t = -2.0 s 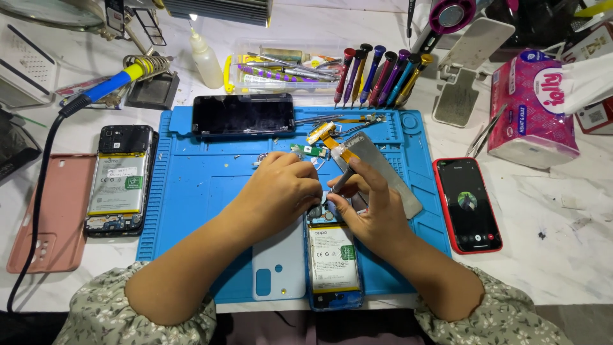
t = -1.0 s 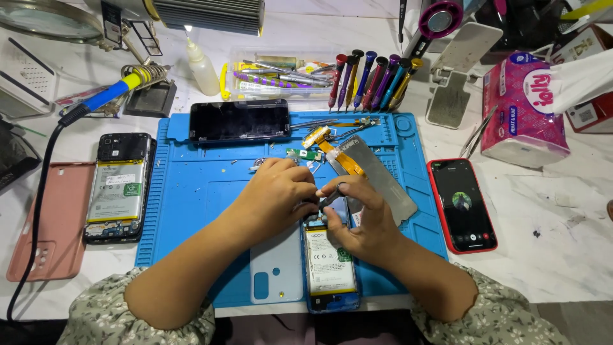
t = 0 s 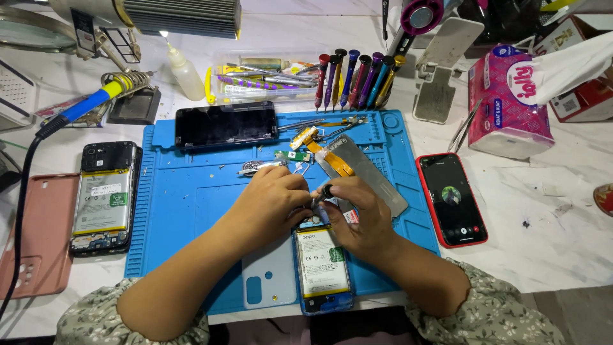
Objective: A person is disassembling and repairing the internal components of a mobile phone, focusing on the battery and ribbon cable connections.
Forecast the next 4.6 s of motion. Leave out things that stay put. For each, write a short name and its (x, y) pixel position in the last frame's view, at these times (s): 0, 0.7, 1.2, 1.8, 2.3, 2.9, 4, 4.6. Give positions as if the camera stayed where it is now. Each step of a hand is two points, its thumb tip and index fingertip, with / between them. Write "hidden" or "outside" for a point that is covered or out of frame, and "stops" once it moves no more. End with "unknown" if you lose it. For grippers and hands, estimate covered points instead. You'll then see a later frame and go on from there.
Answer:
gray precision screwdriver with black cap: (323, 194) (328, 215) (340, 192) (334, 192) (315, 196) stops
left hand: (308, 211)/(308, 205) (313, 208)/(306, 213) (308, 200)/(308, 199) (307, 205)/(305, 204) (312, 206)/(319, 195) (314, 201)/(320, 203) (313, 209)/(319, 203) (317, 211)/(315, 191)
right hand: (321, 204)/(331, 188) (323, 215)/(306, 200) (322, 197)/(352, 162) (321, 200)/(340, 174) (316, 202)/(316, 179) (317, 205)/(321, 184) stops

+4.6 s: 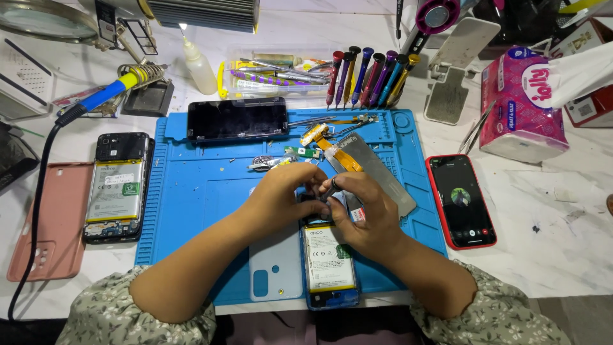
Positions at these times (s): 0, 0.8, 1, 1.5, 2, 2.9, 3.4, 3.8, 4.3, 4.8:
gray precision screwdriver with black cap: (329, 190) (332, 188) (332, 187) (332, 188) (433, 140) (427, 158) (455, 160) (431, 155) (451, 162) (365, 174)
left hand: (327, 207)/(327, 188) (312, 205)/(310, 200) (311, 204)/(310, 200) (308, 193)/(308, 191) (302, 190)/(302, 183) stops
right hand: (325, 198)/(336, 178) (326, 198)/(344, 172) (324, 197)/(342, 170) (323, 197)/(339, 172) (414, 149)/(454, 127) (418, 173)/(445, 148) (420, 163)/(470, 145) (423, 171)/(458, 147) (419, 168)/(464, 153) (359, 193)/(381, 149)

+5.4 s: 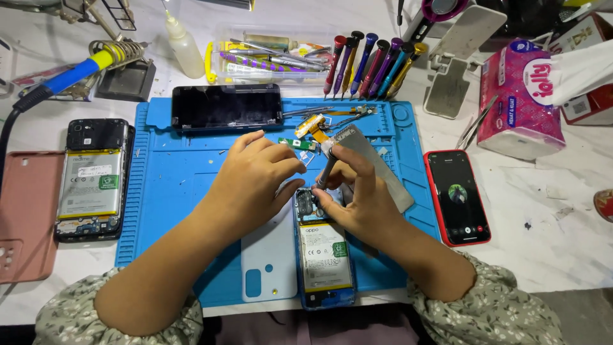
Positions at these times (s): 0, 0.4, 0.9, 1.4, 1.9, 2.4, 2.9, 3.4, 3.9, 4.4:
gray precision screwdriver with black cap: (327, 172) (327, 173) (320, 184) (317, 188) (321, 192) (325, 191) (327, 191) (325, 193) (320, 196) (324, 198)
left hand: (299, 182)/(300, 175) (299, 183)/(300, 175) (306, 197)/(310, 185) (306, 206)/(311, 193) (309, 204)/(312, 193) (314, 205)/(322, 197) (317, 205)/(322, 194) (315, 205)/(321, 196) (312, 206)/(323, 187) (315, 207)/(312, 195)
right hand: (319, 191)/(336, 145) (318, 194)/(334, 149) (315, 200)/(320, 167) (314, 201)/(313, 175) (319, 200)/(326, 180) (320, 200)/(328, 182) (320, 201)/(333, 182) (316, 204)/(329, 189) (311, 207)/(324, 194) (314, 202)/(325, 189)

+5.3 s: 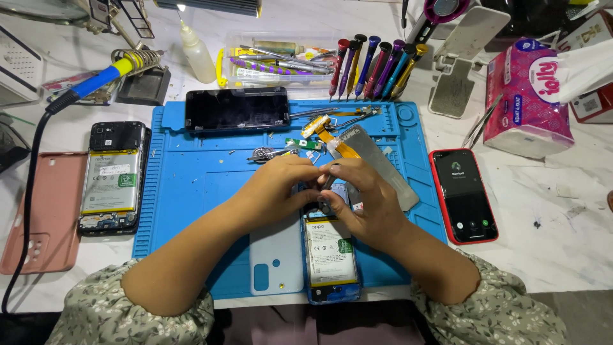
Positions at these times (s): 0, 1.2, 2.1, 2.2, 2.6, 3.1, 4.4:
gray precision screwdriver with black cap: (326, 185) (305, 163) (329, 193) (321, 186) (322, 195) (322, 186) (329, 173)
left hand: (322, 195)/(319, 189) (307, 181)/(331, 151) (319, 198)/(321, 189) (319, 194)/(317, 186) (326, 202)/(320, 191) stops
right hand: (324, 190)/(331, 161) (486, 214)/(524, 181) (316, 194)/(320, 172) (323, 190)/(327, 170) (326, 192)/(328, 182) (323, 192)/(329, 179) (330, 182)/(336, 159)

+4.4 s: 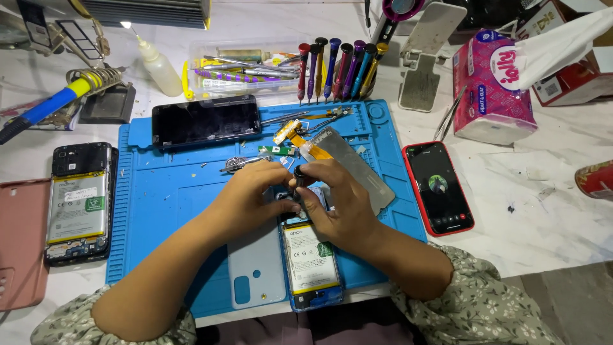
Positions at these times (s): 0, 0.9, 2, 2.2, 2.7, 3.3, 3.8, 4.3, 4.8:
gray precision screwdriver with black cap: (300, 179) (305, 179) (495, 211) (496, 207) (494, 173) (485, 151) (451, 138) (476, 142) (307, 293)
left hand: (299, 205)/(292, 195) (294, 210)/(290, 203) (270, 217)/(255, 223) (270, 219)/(252, 225) (274, 213)/(256, 218) (272, 204)/(266, 202) (273, 205)/(267, 203) (274, 204)/(270, 201) (281, 203)/(276, 195)
right hand: (300, 188)/(304, 165) (300, 189)/(314, 155) (470, 212)/(467, 192) (475, 208)/(476, 188) (478, 192)/(471, 174) (479, 175)/(448, 165) (459, 168)/(421, 158) (469, 171)/(434, 145) (275, 291)/(284, 269)

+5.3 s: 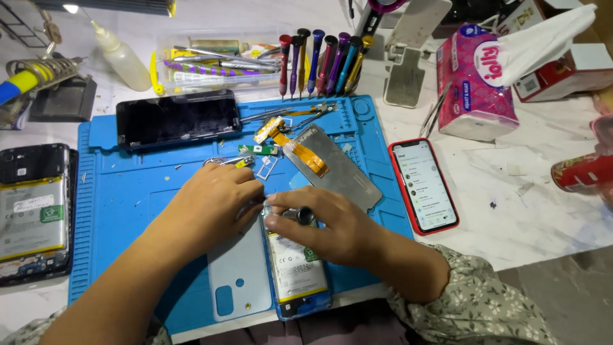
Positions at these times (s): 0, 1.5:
gray precision screwdriver with black cap: (295, 216) (269, 205)
left hand: (255, 209)/(257, 200) (262, 219)/(255, 216)
right hand: (279, 224)/(263, 224) (318, 214)/(331, 174)

